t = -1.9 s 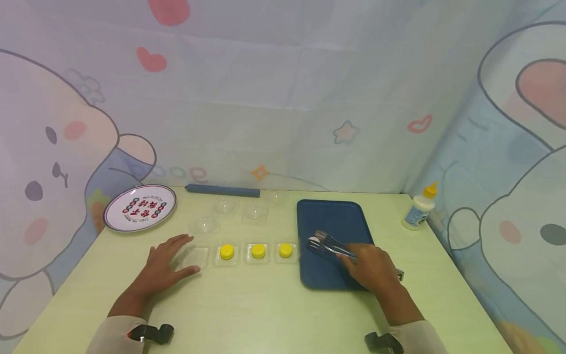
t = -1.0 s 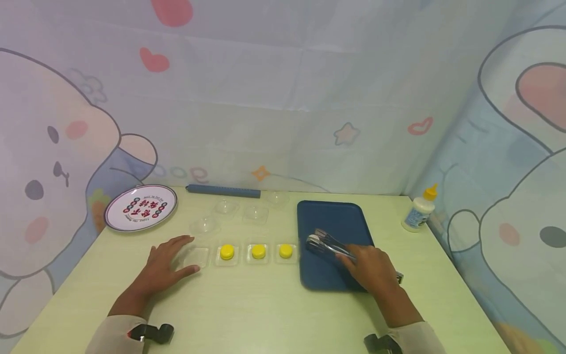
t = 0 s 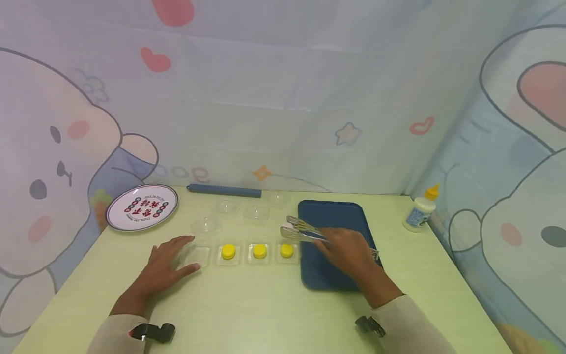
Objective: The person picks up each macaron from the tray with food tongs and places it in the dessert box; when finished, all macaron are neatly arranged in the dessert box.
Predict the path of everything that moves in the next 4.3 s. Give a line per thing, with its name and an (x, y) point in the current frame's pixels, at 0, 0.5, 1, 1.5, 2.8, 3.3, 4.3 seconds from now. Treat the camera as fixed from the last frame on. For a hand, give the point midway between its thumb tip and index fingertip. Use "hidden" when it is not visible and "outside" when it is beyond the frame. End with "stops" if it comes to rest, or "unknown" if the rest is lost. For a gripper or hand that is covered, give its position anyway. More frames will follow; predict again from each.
metal food tongs: (327, 240) (304, 241) (274, 246) (253, 247) (230, 249) (229, 249) (279, 237)
pink macaron: (287, 228) (264, 231) (233, 236) (214, 237) (197, 249) (197, 251) (199, 253)
right hand: (313, 234) (291, 237) (264, 244) (247, 246) (224, 251) (222, 250) (272, 233)

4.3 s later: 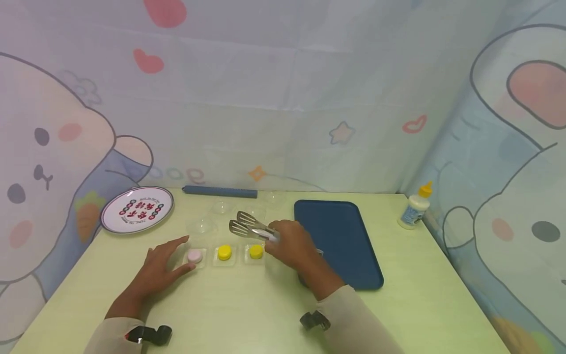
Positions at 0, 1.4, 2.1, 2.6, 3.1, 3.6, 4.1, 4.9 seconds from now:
metal food tongs: (275, 237) (349, 246) (380, 244) (393, 244) (401, 246) stops
right hand: (268, 233) (338, 238) (367, 234) (380, 234) (387, 236) (387, 239) (386, 237) (358, 223)

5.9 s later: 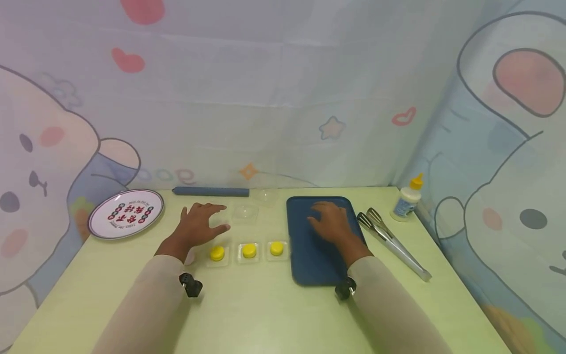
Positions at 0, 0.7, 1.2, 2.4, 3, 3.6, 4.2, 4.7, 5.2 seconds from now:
clear domed plastic lid: (245, 211) (245, 211) (245, 211) (252, 208) (254, 211) (255, 216) (262, 219) (270, 228) (278, 237)
left hand: (229, 214) (238, 212) (241, 210) (245, 208) (245, 211) (249, 209) (257, 215) (264, 227) (272, 235)
right hand: (306, 211) (268, 213) (256, 217) (259, 212) (265, 210) (266, 213) (271, 215) (278, 226) (285, 233)

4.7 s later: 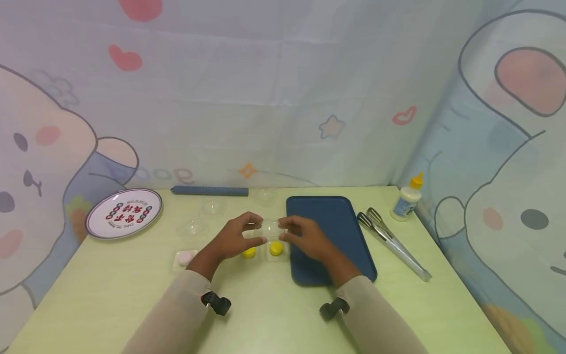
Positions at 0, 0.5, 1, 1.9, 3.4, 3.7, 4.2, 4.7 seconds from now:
clear domed plastic lid: (270, 228) (278, 238) (277, 244) (277, 246) (277, 247) stops
left hand: (264, 227) (271, 235) (272, 240) (270, 243) (270, 237) (257, 229) (226, 217) (204, 219)
right hand: (278, 226) (284, 233) (285, 239) (285, 242) (286, 240) (283, 237) (274, 229) (265, 225)

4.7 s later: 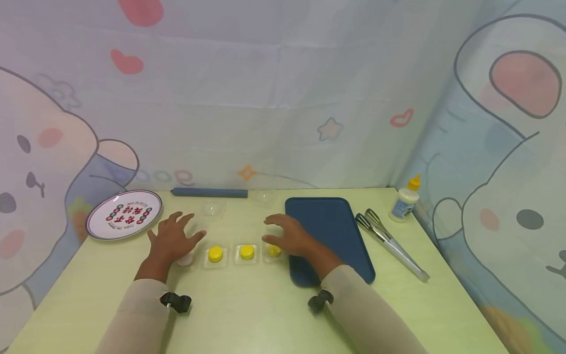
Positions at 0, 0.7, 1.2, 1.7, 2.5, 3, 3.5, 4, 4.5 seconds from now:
clear domed plastic lid: hidden (193, 229) (192, 226) (213, 221) (238, 229) (244, 230) (245, 232) stops
left hand: (204, 220) (199, 224) (197, 221) (217, 218) (240, 223) (236, 220) (236, 225) (239, 223) (241, 230)
right hand: (264, 226) (264, 226) (262, 227) (258, 227) (251, 221) (254, 219) (257, 228) (256, 230) (254, 233)

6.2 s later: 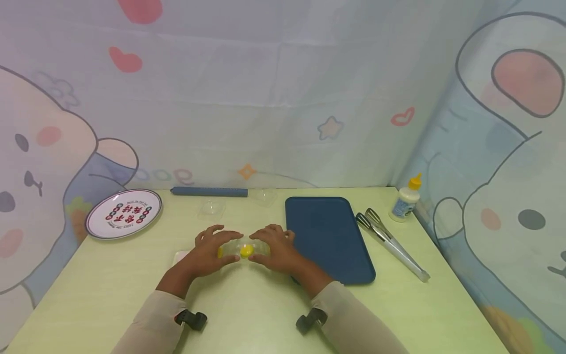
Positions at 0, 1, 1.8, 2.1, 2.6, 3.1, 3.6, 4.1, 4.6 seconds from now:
clear domed plastic lid: (211, 207) (211, 207) (211, 207) (211, 207) (211, 207) (211, 208) (214, 209) (220, 204) (228, 210)
left hand: (242, 242) (237, 233) (214, 209) (212, 206) (209, 206) (207, 206) (208, 204) (213, 202) (219, 206)
right hand: (250, 243) (251, 236) (239, 219) (231, 213) (222, 212) (219, 211) (226, 209) (233, 204) (240, 207)

